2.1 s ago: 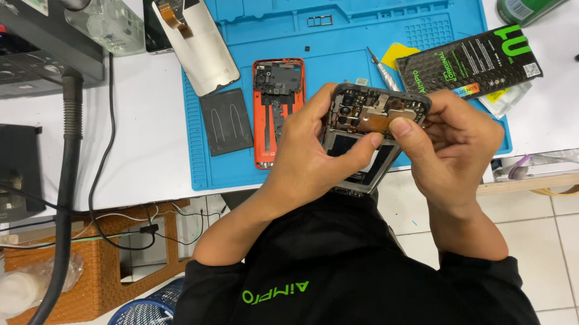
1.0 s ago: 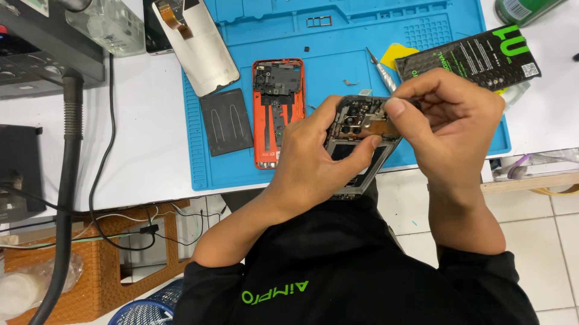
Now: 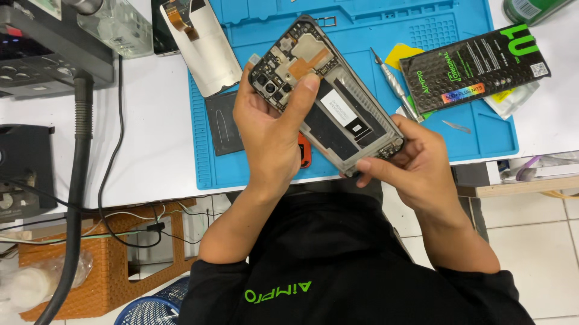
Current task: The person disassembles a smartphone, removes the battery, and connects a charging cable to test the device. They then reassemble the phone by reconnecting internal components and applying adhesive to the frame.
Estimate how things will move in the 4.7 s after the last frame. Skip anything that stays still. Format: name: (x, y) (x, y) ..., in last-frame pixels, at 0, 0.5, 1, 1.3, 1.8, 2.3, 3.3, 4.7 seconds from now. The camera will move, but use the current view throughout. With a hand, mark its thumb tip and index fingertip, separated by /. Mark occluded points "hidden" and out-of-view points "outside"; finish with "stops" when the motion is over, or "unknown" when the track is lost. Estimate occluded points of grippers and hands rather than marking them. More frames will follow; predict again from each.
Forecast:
opened smartphone with black AiMPro screen: (326, 97) (370, 107) (390, 134) (389, 148) (373, 176) (378, 175) (385, 186) (371, 116)
left hand: (313, 84)/(289, 62) (329, 128)/(321, 105) (354, 181)/(343, 161) (360, 196)/(351, 166) (366, 165)/(363, 137) (361, 181)/(362, 153) (363, 195)/(367, 172) (301, 113)/(311, 109)
right hand: (358, 167)/(360, 133) (435, 97)/(433, 99) (433, 99)/(430, 118) (415, 111)/(428, 131) (387, 149)/(394, 158) (386, 167)/(394, 159) (388, 184)/(397, 171) (400, 141)/(405, 111)

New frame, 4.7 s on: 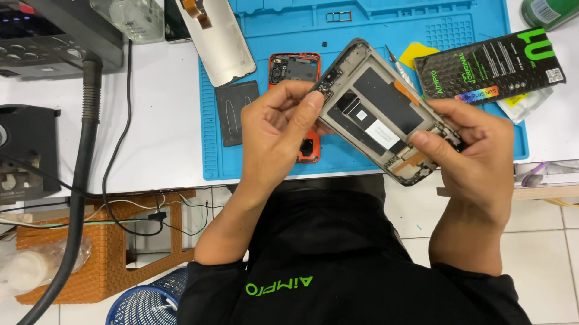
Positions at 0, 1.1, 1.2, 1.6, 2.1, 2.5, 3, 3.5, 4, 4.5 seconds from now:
opened smartphone with black AiMPro screen: (387, 112) (444, 77) (433, 79) (419, 89) (416, 96) (415, 100) (416, 100) (416, 102) (415, 102) (410, 107)
black phone battery: (235, 113) (235, 113) (235, 113) (237, 103) (231, 107) (286, 131) (307, 132) (316, 138) (324, 161) (348, 109)
left hand: (319, 105)/(328, 102) (219, 92)/(209, 95) (249, 111)/(215, 115) (258, 114)/(220, 98) (241, 111)/(237, 84) (286, 137)/(298, 113) (291, 161)/(302, 140) (317, 176)/(314, 142) (287, 183)/(316, 166) (359, 155)/(339, 99)
right hand: (414, 140)/(420, 109) (484, 101)/(468, 90) (461, 103)/(460, 109) (445, 104)/(452, 112) (443, 110)/(446, 120) (440, 115)/(446, 124) (443, 116)/(449, 120) (440, 116)/(447, 117) (440, 116)/(451, 111) (441, 118)/(441, 125)

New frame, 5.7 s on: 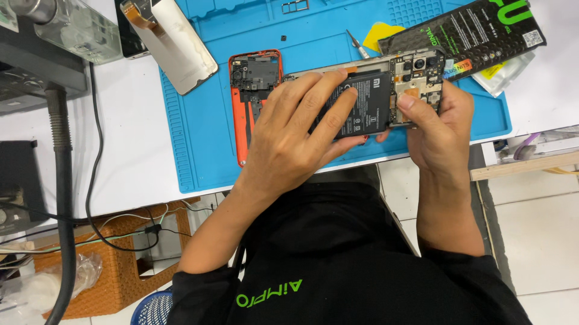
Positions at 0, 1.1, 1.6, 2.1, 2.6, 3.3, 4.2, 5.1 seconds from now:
opened smartphone with black AiMPro screen: (366, 97) (364, 99) (367, 101) (359, 125) (356, 124) (363, 160) (362, 179) (353, 158)
black phone battery: (355, 107) (350, 102) (355, 106) (345, 135) (340, 150) (344, 178) hidden (336, 177)
left hand: (371, 140)/(351, 97) (367, 133)/(350, 89) (372, 139)/(354, 100) (366, 156)/(340, 116) (355, 154)/(332, 139) (358, 191)/(326, 173) (360, 200)/(339, 181) (353, 187)/(322, 172)
right hand: (399, 101)/(401, 105) (399, 106)/(399, 111) (400, 105)/(398, 113) (392, 125)/(409, 137) (374, 145)/(371, 111) (373, 176)/(379, 157) (377, 189)/(372, 170) (374, 165)/(378, 156)

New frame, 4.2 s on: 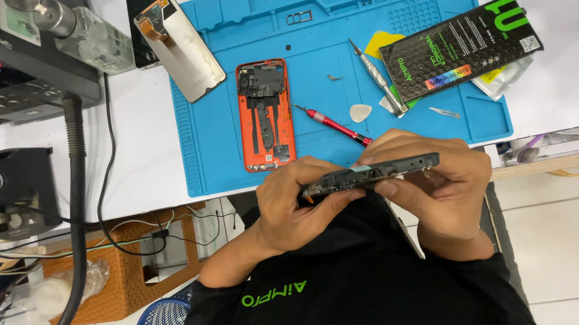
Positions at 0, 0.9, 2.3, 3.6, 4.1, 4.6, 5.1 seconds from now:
opened smartphone with black AiMPro screen: (362, 178) (353, 160) (287, 101) (314, 66) (292, 64) (308, 58) (177, 147)
black phone battery: hidden (338, 178) (296, 120) hidden hidden hidden hidden
left hand: (361, 198)/(340, 180) (354, 187)/(324, 173) (298, 126)/(286, 93) (213, 161)/(222, 121) (189, 179)/(195, 152) (190, 195)/(190, 173) (179, 266)/(185, 249)
right hand: (376, 188)/(372, 170) (374, 165)/(378, 158) (338, 129)/(341, 71) (341, 85)/(279, 61) (327, 73)/(255, 58) (341, 58)/(280, 43) (196, 151)/(148, 131)

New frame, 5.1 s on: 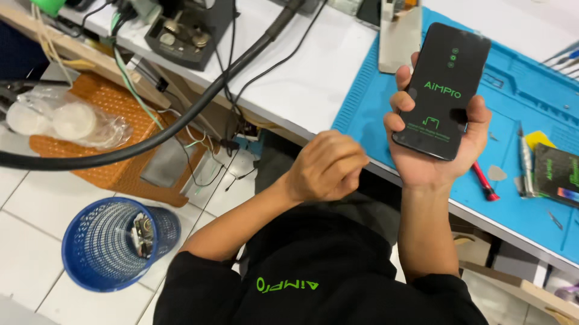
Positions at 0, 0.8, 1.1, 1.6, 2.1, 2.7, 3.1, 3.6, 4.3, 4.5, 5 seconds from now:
opened smartphone with black AiMPro screen: (442, 90) (349, 107) (350, 118) (347, 130) (316, 152) (339, 147) (333, 157) (308, 154) (391, 116) (395, 100) (395, 94)
black charging cable: hidden (185, 156) (185, 156) (207, 131) (245, 138) (254, 139) (253, 141) (233, 140) (305, 134) (309, 153) (289, 164)
left hand: (356, 173)/(365, 165) (147, 87)/(127, 72) (153, 72)/(124, 62) (207, 135)/(220, 140) (259, 156)/(274, 145) (145, 113)/(149, 111) (128, 19)/(120, 21) (126, 19)/(119, 22) (284, 200)/(276, 212) (229, 190)/(225, 206) (196, 188)/(210, 170)
right hand: (476, 103)/(419, 63) (364, 137)/(338, 81) (365, 145)/(335, 92) (363, 159)/(332, 108) (334, 188)/(292, 133) (356, 175)/(315, 121) (350, 185)/(307, 131) (329, 177)/(281, 131) (415, 147)/(361, 90) (418, 128)/(363, 74) (413, 117)/(368, 89)

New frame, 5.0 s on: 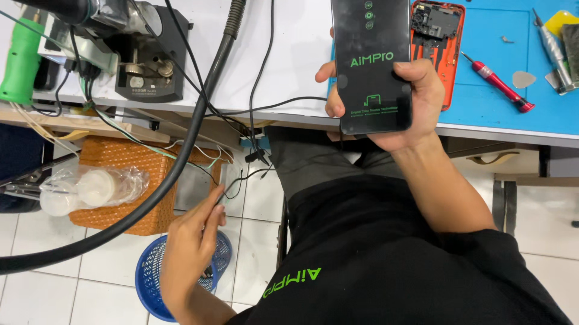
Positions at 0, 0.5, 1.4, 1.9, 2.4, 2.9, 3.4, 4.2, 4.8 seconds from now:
opened smartphone with black AiMPro screen: (372, 51) (413, 44) (363, 140) (345, 182) (307, 126) (267, 125) (239, 139) (192, 142) (186, 145)
black charging cable: (294, 161) (325, 141) (285, 136) (277, 142) (252, 175) (223, 125) (202, 129) (177, 125) (186, 126)
left hand: (219, 214)/(225, 192) (323, 194)/(324, 201) (327, 258)/(333, 277) (300, 280)/(306, 296) (244, 208)/(256, 232) (194, 206)/(208, 230) (170, 213)/(185, 235) (158, 223)/(174, 222) (167, 218)/(177, 217)
right hand: (400, 68)/(342, 55) (443, 66)/(371, 30) (398, 152)/(332, 113) (370, 203)/(313, 164) (318, 150)/(294, 87) (270, 157)/(263, 84) (227, 176)/(242, 89) (185, 191)/(198, 103) (178, 188)/(187, 104)

